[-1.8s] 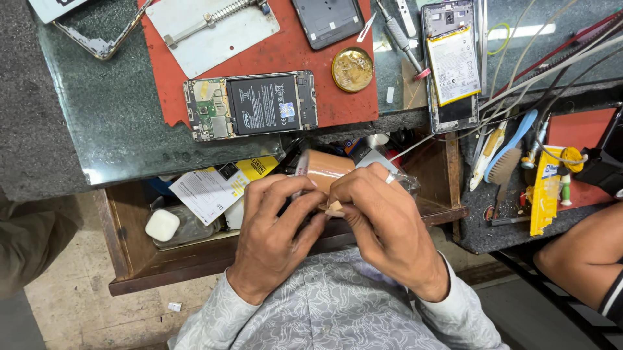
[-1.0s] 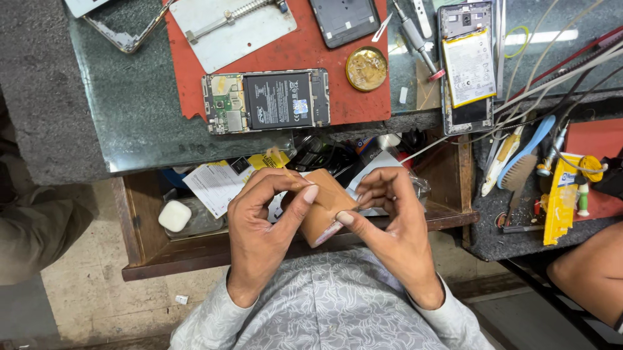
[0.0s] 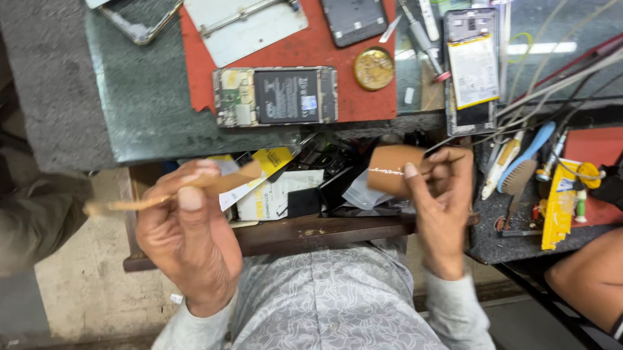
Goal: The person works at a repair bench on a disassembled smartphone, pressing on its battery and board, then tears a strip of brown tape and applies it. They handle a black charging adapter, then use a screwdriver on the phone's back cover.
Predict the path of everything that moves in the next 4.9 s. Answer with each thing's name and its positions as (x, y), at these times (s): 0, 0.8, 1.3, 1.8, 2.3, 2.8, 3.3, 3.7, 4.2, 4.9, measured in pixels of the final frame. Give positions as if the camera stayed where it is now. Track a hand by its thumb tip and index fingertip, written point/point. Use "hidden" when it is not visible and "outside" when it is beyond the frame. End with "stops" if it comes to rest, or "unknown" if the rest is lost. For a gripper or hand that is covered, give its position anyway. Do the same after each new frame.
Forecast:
roll of brown packing tape: (395, 171) (372, 188) stops
piece of brown tape: (200, 187) (300, 179) (305, 181) (270, 186) (228, 178) (227, 175) (221, 177) (216, 178) (211, 175) (206, 173)
small metal scalpel blade: (390, 29) (390, 29) (390, 29) (390, 29) (396, 15) (322, 55) (245, 96) (181, 130) (191, 135) (204, 141)
left hand: (211, 190)/(214, 178) (274, 181)/(293, 160) (283, 178)/(291, 163) (259, 179)/(266, 173) (214, 174)/(223, 165) (211, 169)/(225, 165) (208, 169)/(222, 166) (204, 169)/(220, 169) (194, 165)/(213, 165) (187, 162)/(208, 166)
right hand: (397, 167)/(418, 156) (333, 194)/(327, 188) (320, 224)/(323, 199) (435, 76)/(426, 64) (403, 26)/(405, 3) (322, 83)/(317, 67) (225, 131)/(185, 125) (193, 137)/(163, 119) (178, 125)/(159, 117) (205, 131)/(193, 126)

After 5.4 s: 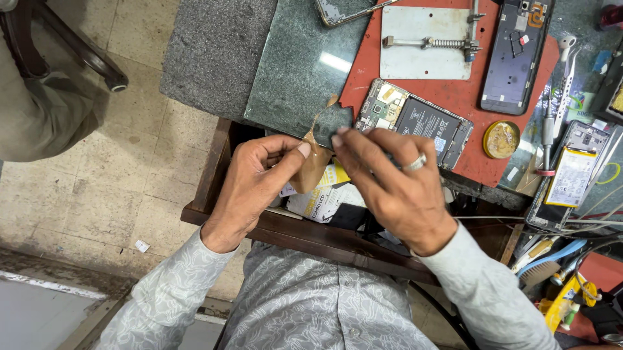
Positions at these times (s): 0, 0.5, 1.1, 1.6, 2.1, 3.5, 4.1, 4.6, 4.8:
piece of brown tape: (310, 166) (309, 167) (310, 167) (308, 168) (306, 167) (495, 257) (484, 247) (452, 219) (446, 220)
small metal scalpel blade: (327, 149) (336, 150) (325, 148) (324, 147) (322, 146) (334, 132) stops
left hand: (304, 150)/(313, 157) (303, 148)/(314, 156) (303, 146)/(314, 155) (302, 146)/(314, 155) (296, 148)/(309, 153) (418, 264)/(481, 290) (450, 271)/(459, 249) (435, 233)/(443, 220) (428, 231)/(430, 223)
right hand: (350, 165)/(337, 138) (356, 153)/(347, 135) (354, 158)/(339, 142) (332, 154)/(313, 136) (362, 156)/(340, 136) (557, 254)/(588, 237) (520, 237)/(550, 217) (481, 221)/(505, 205) (474, 222)/(489, 210)

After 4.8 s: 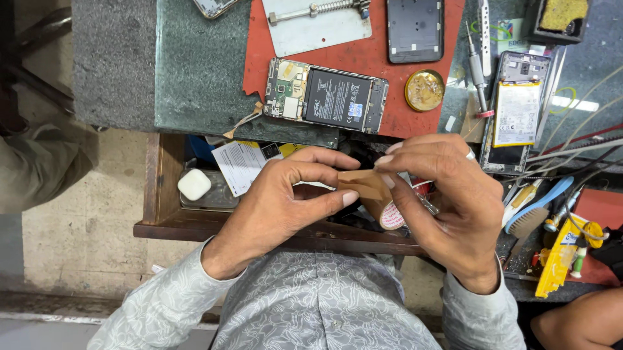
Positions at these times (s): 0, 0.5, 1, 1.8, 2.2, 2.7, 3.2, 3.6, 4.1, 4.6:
piece of brown tape: (362, 183) (357, 181) (357, 179) (357, 174) (325, 165) (311, 170) stops
black phone battery: (337, 98) (337, 98) (337, 98) (337, 98) (337, 98) (337, 98) (337, 98) (337, 98) (337, 98) (317, 101)
left hand: (350, 198)/(356, 189) (350, 193)/(360, 181) (349, 193)/(364, 177) (341, 185)/(340, 177) (313, 184)/(306, 177) (300, 187)/(293, 179) stops
right hand: (390, 179)/(391, 162) (389, 194)/(383, 182) (390, 191)/(380, 180) (394, 176)/(407, 139) (384, 146)/(381, 125) (314, 118)/(299, 90) (309, 117)/(301, 91) (307, 120)/(304, 93) (312, 124)/(304, 93) (305, 125)/(304, 94)

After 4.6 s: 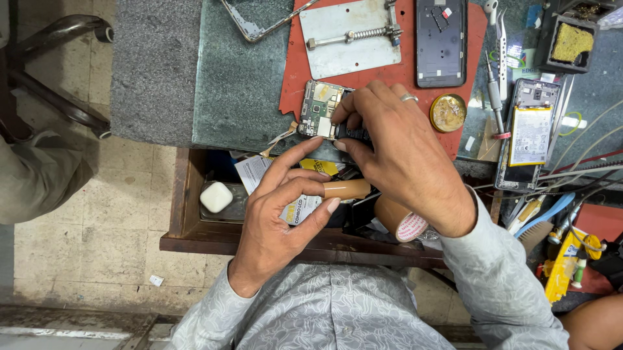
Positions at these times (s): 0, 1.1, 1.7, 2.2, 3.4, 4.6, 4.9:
piece of brown tape: (347, 189) hidden hidden hidden (324, 154) hidden hidden
black phone battery: (350, 122) hidden hidden hidden (405, 109) (369, 164) (372, 166)
left hand: (333, 206)/(329, 194) (326, 187)/(330, 175) (325, 180)/(324, 157) (331, 191)/(331, 175) (309, 165)/(283, 128) (339, 184)/(320, 138) (339, 189)/(326, 140)
right hand: (341, 146)/(343, 117) (348, 111)/(333, 95) (339, 103)/(326, 79) (345, 105)/(335, 87) (425, 113)/(415, 93) (383, 176)/(393, 166) (386, 176)/(395, 161)

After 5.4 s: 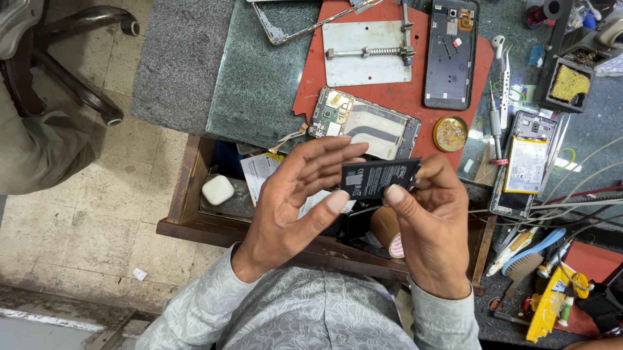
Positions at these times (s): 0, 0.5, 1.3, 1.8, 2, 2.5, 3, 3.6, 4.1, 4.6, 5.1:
black phone battery: (380, 179) (380, 235) (377, 237) (385, 243) (381, 242) (367, 157) (394, 147) (372, 129) stops
left hand: (345, 202)/(345, 142) (364, 228)/(388, 201) (361, 231)/(377, 216) (366, 232)/(389, 210) (362, 231)/(377, 201) (364, 193)/(362, 179) (370, 192)/(366, 165) (321, 160)/(324, 135) (325, 157)/(328, 132) (333, 161)/(337, 135) (343, 169)/(350, 138)
right hand: (392, 191)/(411, 181) (402, 223)/(411, 224) (400, 242)/(409, 229) (399, 251)/(410, 241) (405, 252)/(413, 241) (366, 204)/(421, 167) (378, 180)/(414, 135) (382, 162)/(384, 117) (378, 164)/(378, 118) (361, 170)/(366, 130) (373, 152)/(370, 120)

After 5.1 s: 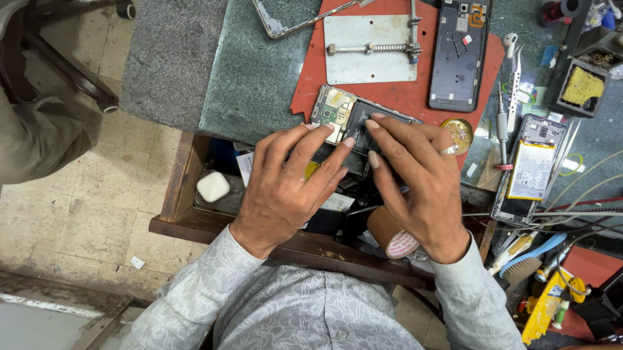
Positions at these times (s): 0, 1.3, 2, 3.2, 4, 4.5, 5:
left hand: (342, 172)/(349, 141) (334, 172)/(337, 144) (332, 170)/(337, 143) (407, 234)/(414, 186) (261, 179)/(267, 157) (140, 197)/(130, 187) (175, 255)/(178, 241)
right hand: (372, 156)/(370, 123) (374, 159)/(347, 127) (371, 155)/(342, 128) (599, 181)/(559, 153) (397, 150)/(378, 140) (330, 187)/(333, 179) (354, 210)/(352, 202)

